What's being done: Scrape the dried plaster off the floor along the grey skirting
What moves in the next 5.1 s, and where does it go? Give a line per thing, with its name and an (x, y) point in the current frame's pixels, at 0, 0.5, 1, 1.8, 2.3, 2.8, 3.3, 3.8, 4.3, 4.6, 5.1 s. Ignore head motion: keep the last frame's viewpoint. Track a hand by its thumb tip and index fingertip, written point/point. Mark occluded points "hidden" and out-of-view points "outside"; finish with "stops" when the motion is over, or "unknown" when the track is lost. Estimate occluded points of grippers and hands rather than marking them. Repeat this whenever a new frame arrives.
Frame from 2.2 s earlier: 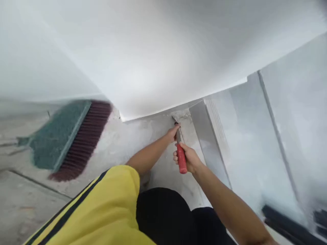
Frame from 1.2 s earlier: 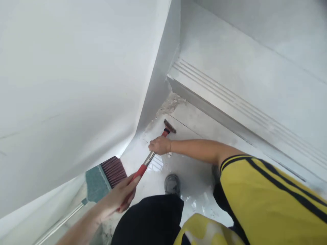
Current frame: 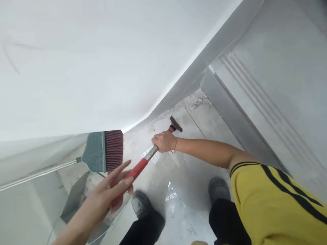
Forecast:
red-handled floor scraper: (151, 154) (148, 144) (149, 142) (147, 158) (148, 160) (148, 160) (153, 152) (121, 175) (127, 162) (123, 169) (105, 176)
left hand: (141, 173)/(139, 163) (135, 166)/(136, 156) unknown
right hand: (158, 144)/(158, 141) (156, 138)/(156, 134) (153, 136)/(153, 133) (185, 105)/(186, 107) (185, 106)/(184, 106) (185, 103)/(185, 103) (162, 145)/(160, 138) (130, 164)/(131, 159) (138, 150)/(139, 148) (133, 156)/(135, 153) (118, 165)/(119, 162)

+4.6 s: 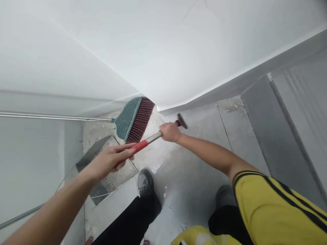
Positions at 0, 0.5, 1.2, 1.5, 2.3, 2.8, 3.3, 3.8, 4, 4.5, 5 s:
red-handled floor scraper: (153, 137) (136, 139) (208, 140) (208, 141) (218, 124) (208, 128) (209, 119) (217, 113) (218, 113) (209, 128) (209, 125)
left hand: (138, 149)/(140, 145) (120, 149)/(123, 147) (207, 158)/(201, 148) (211, 152)/(205, 144) (215, 141)/(210, 134) (210, 136)/(205, 131) (218, 124)/(208, 121) (222, 118)/(212, 116) (221, 118)/(211, 117) (215, 137)/(205, 130) (204, 136)/(199, 130)
right hand: (160, 132)/(161, 131) (144, 135)/(144, 134) (208, 131)/(208, 131) (209, 129)/(209, 128) (214, 122)/(213, 122) (211, 122)/(210, 121) (213, 117)/(211, 116) (217, 113)/(216, 112) (217, 113)/(215, 112) (210, 123)/(209, 122) (208, 121)/(206, 120)

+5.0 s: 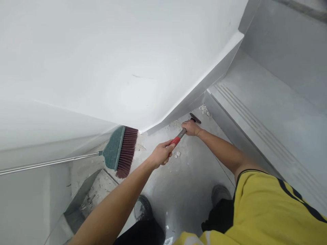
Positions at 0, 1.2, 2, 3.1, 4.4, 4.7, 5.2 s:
red-handled floor scraper: (181, 134) (174, 128) (179, 130) (189, 125) (199, 122) (198, 123) (197, 125)
left hand: (172, 144)/(172, 141) (166, 135)/(164, 133) (171, 138)/(169, 136) (186, 130)/(185, 134) (203, 127)/(201, 126) (203, 129)/(201, 129) (199, 131)/(198, 131)
right hand: (183, 131)/(182, 130) (176, 129)/(175, 128) (179, 129)/(178, 128) (192, 125)/(191, 126) (198, 121)/(199, 122) (197, 122)/(197, 122) (196, 123)/(197, 124)

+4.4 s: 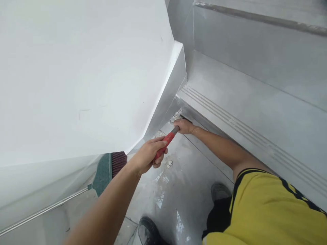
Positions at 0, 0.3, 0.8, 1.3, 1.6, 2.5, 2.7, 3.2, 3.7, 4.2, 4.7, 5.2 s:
red-handled floor scraper: (175, 131) (175, 132) (175, 134) (175, 138) (178, 136) (170, 125) (171, 127) (170, 123) (170, 119) (165, 130) (167, 130) (147, 152)
left hand: (170, 140)/(173, 138) (171, 142)/(172, 141) (169, 144)/(171, 142) (167, 151)/(169, 149) (171, 151)/(173, 148) (161, 135)/(164, 136) (162, 136)/(163, 139) (159, 130)/(161, 134) (157, 125)/(156, 123) (152, 139)/(152, 137) (150, 141)/(152, 139) (125, 169)/(129, 164)
right hand: (179, 127)/(179, 128) (178, 128)/(178, 129) (178, 129)/(178, 130) (177, 135)/(176, 136) (180, 133)/(180, 134) (174, 125)/(173, 125) (174, 126)/(174, 126) (174, 123)/(174, 124) (172, 121)/(172, 122) (168, 130)/(168, 130) (170, 128)/(170, 128) (154, 149)/(154, 148)

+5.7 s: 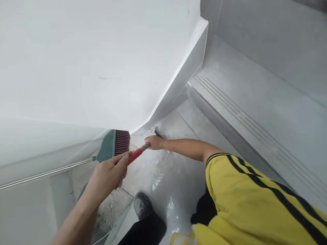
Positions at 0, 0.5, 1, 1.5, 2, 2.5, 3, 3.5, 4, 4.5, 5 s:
red-handled floor scraper: (144, 147) (171, 134) (182, 128) (187, 126) (187, 129) (177, 129) (177, 130) (183, 130) (188, 129) (188, 125) (188, 125)
left hand: (132, 155)/(133, 154) (162, 154)/(159, 146) (194, 156)/(197, 150) (203, 152)/(205, 150) (201, 156)/(203, 153) (177, 161)/(179, 157) (175, 155)/(176, 155) (187, 151)/(186, 153) (193, 150)/(192, 153) stops
right hand: (150, 146)/(150, 145) (174, 128)/(174, 124) (177, 117)/(177, 112) (181, 115)/(179, 112) (179, 118)/(178, 114) (180, 116)/(177, 116) (179, 111)/(180, 114) (183, 112)/(185, 109) stops

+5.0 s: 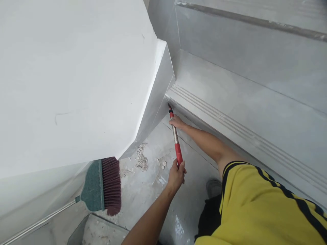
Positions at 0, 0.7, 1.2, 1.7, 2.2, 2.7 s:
red-handled floor scraper: (176, 137) (176, 138) (175, 142) (169, 151) (176, 140) (179, 139)
left hand: (185, 163)/(184, 165) (185, 164)/(184, 165) (184, 163)/(183, 165) (169, 180)/(178, 179) (183, 160)/(184, 165) (192, 166)/(188, 162)
right hand: (170, 125)/(172, 121) (170, 126)/(172, 121) (170, 125)/(172, 121) (163, 130)/(166, 129) (171, 125)/(172, 120) (173, 123)/(174, 118)

